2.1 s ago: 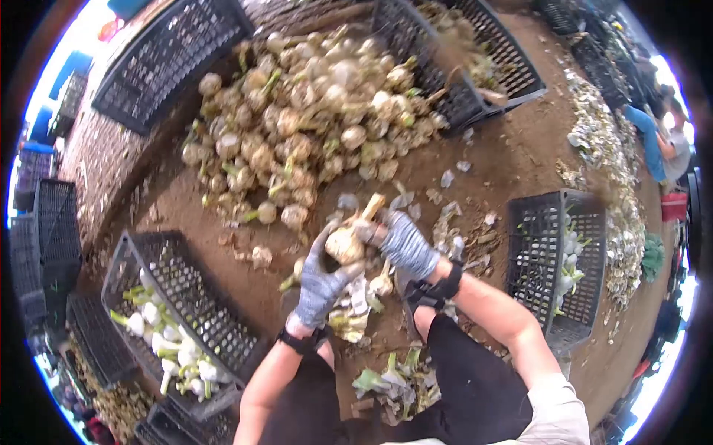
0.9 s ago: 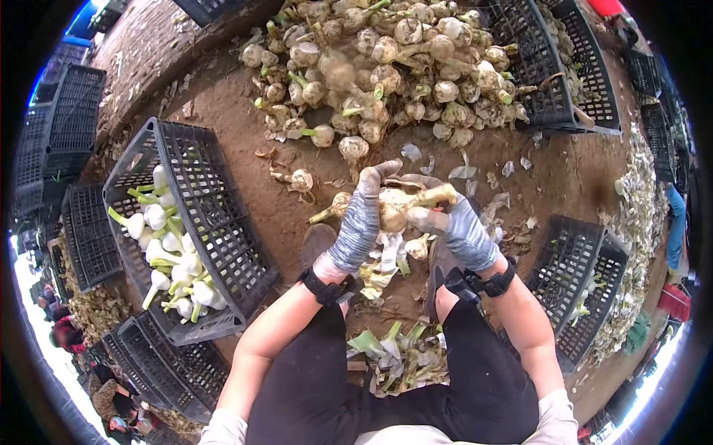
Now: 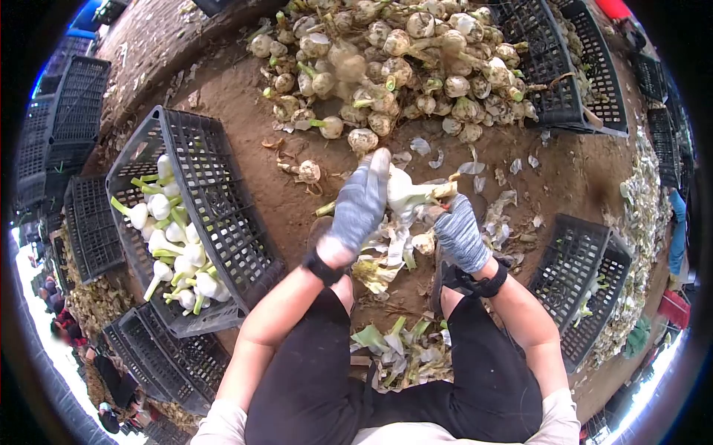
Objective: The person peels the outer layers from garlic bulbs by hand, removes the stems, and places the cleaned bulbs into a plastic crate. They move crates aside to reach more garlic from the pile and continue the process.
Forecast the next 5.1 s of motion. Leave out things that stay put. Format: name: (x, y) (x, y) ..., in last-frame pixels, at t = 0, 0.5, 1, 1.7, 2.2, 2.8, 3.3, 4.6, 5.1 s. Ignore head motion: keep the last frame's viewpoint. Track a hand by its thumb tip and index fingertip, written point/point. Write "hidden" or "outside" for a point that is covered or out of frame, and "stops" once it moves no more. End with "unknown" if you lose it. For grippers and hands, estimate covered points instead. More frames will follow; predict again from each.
garlic bulb: (400, 191) (410, 203) (425, 193) (424, 190) (428, 212) (402, 174) (414, 182) (407, 193) (154, 273)
left hand: (396, 164)/(390, 159) (393, 174)/(424, 204) (409, 185)/(406, 164) (400, 186)/(401, 178) (405, 220)/(404, 216) (378, 174)/(380, 164) (390, 184)/(394, 173) (379, 176)/(385, 179) (186, 210)/(189, 192)
right hand: (420, 209)/(418, 195) (447, 205)/(425, 185) (466, 194)/(443, 178) (454, 193)/(443, 174) (448, 189)/(445, 178) (425, 222)/(424, 193) (438, 187)/(426, 185) (453, 209)/(450, 202) (444, 215)/(449, 212)

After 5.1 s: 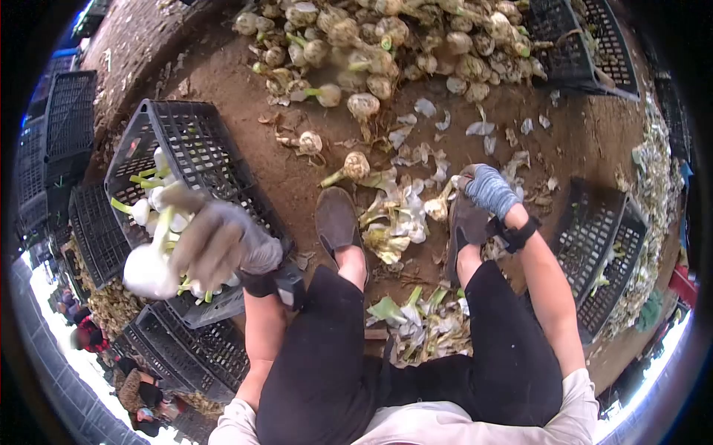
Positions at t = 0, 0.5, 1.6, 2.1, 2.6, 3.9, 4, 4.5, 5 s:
garlic bulb: (437, 208) (430, 205) (418, 171) (414, 166) (404, 172) (411, 176) (408, 173) (415, 185) (379, 144)
left hand: (177, 199)/(175, 180) (419, 218)/(412, 198) (411, 185)/(425, 161) (410, 177)/(419, 153) (387, 151)/(421, 170) (405, 167)/(411, 153) (399, 165)/(409, 150) (406, 181)/(408, 170) (364, 151)/(379, 143)
right hand: (455, 178)/(460, 175) (435, 189)/(449, 199) (449, 165)/(442, 158) (446, 163)/(438, 153) (440, 184)/(433, 172) (458, 164)/(441, 157) (465, 161)/(446, 156) (465, 148)/(444, 148) (443, 244)/(418, 209)

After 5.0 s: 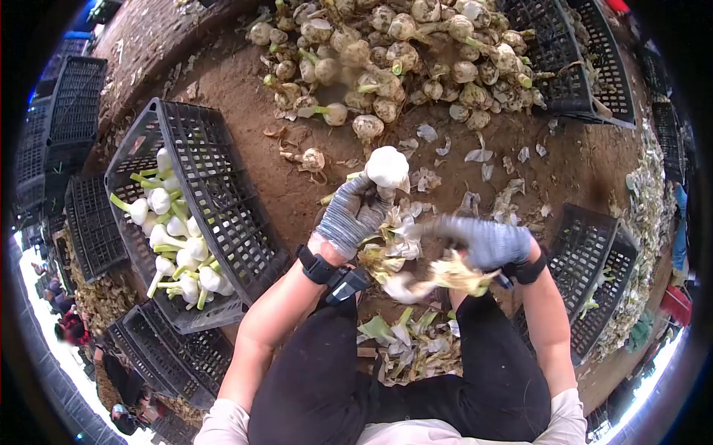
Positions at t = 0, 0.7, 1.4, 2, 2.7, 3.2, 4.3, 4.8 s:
garlic bulb: (387, 168) (204, 171) hidden hidden hidden hidden hidden hidden
garlic bulb: (356, 185) (356, 185) (395, 177) (418, 188) (411, 189) (416, 197) (411, 196) (417, 199)
left hand: (368, 172)/(382, 166) (213, 231)/(233, 190) (406, 205)/(382, 160) (424, 218)/(410, 166) (401, 193)/(427, 182) (400, 181)/(422, 178) (405, 174)/(401, 161) (413, 196)/(405, 173)
right hand: (440, 266)/(417, 231) (441, 187)/(428, 178) (434, 181)/(414, 195) (444, 183)/(435, 175) (440, 192)/(433, 179) (446, 196)/(437, 181) (440, 205)/(435, 185) (443, 205)/(436, 184)

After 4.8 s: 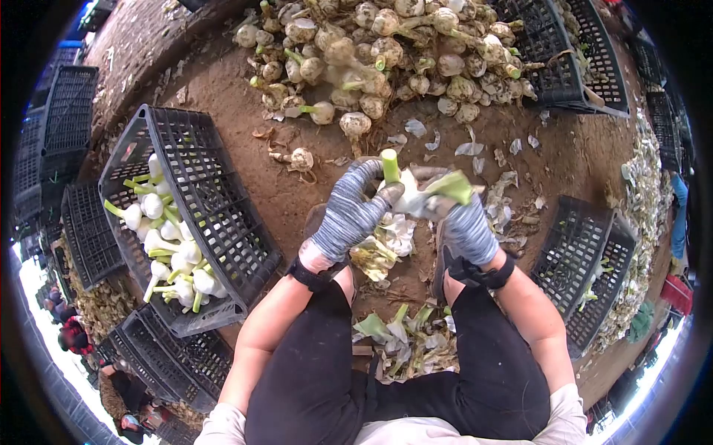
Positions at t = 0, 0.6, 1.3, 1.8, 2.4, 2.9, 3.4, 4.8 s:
garlic bulb: (403, 195) (376, 170) hidden hidden hidden hidden hidden hidden
garlic bulb: (301, 159) (301, 159) (300, 158) (393, 185) (407, 188) (400, 190) (403, 178) (389, 178)
left hand: (398, 191)/(391, 169) (349, 163)/(362, 157) (309, 160)/(288, 139) (389, 199)/(389, 170) (416, 211)/(404, 168) (391, 178)/(405, 167) (414, 186)/(400, 151) (371, 167)/(382, 151)
right hand: (430, 200)/(422, 178) (465, 273)/(445, 255) (430, 253)/(424, 250) (419, 176)/(411, 174) (426, 176)/(418, 170) (430, 202)/(420, 186) (425, 188)/(417, 176) (426, 249)/(414, 216)

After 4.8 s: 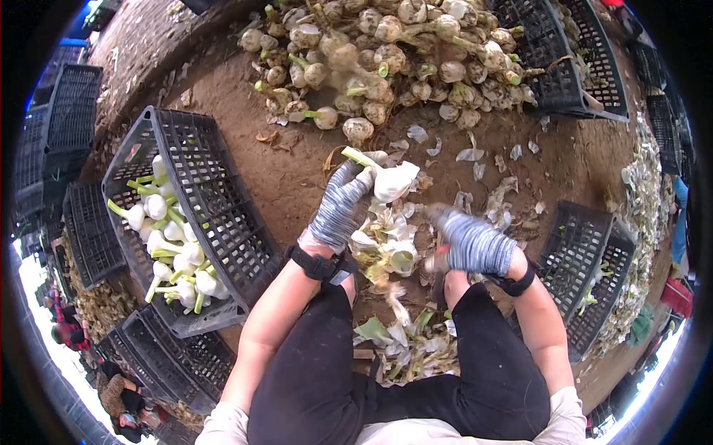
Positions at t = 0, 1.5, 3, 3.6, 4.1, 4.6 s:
garlic bulb: (358, 130) (364, 131) (419, 188) (441, 194) (431, 189) (417, 179)
left hand: (374, 172)/(385, 156) (378, 139)/(359, 123) (390, 165)/(429, 189) (400, 158)/(426, 179) (395, 159)/(429, 188) (396, 171)/(410, 162)
right hand: (427, 253)/(415, 220) (413, 230)/(414, 214) (448, 190)/(438, 162) (449, 190)/(442, 174) (445, 194)/(434, 184) (473, 182)/(467, 175)

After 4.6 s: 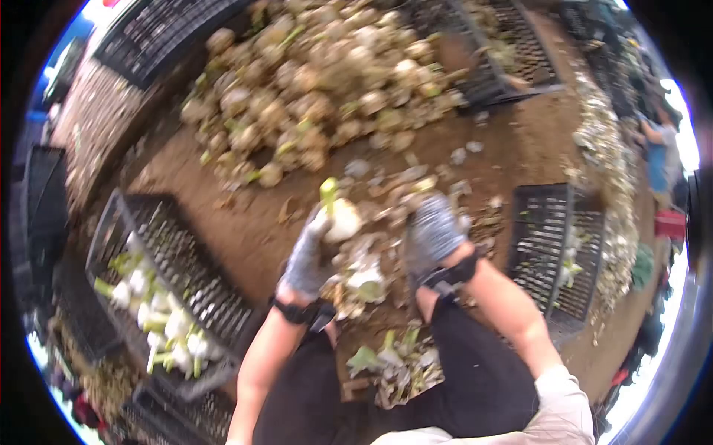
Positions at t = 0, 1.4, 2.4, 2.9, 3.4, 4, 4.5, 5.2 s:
garlic bulb: (340, 220) (348, 222) (365, 236) (364, 225) (358, 228) (354, 235) (343, 234) hidden
left hand: (326, 216)/(343, 202) (338, 233)/(341, 203) (353, 249)/(353, 203) (360, 239)/(350, 214) (341, 236)/(337, 215) (327, 242)/(334, 229) (318, 245)/(320, 233) (263, 182)/(244, 173)
right hand: (408, 203)/(400, 198) (379, 221)/(382, 195) (376, 207)/(363, 205) (379, 217)/(375, 207) (401, 201)/(397, 192) (364, 222)/(361, 208) (368, 232)/(366, 216) (376, 253)/(370, 241)

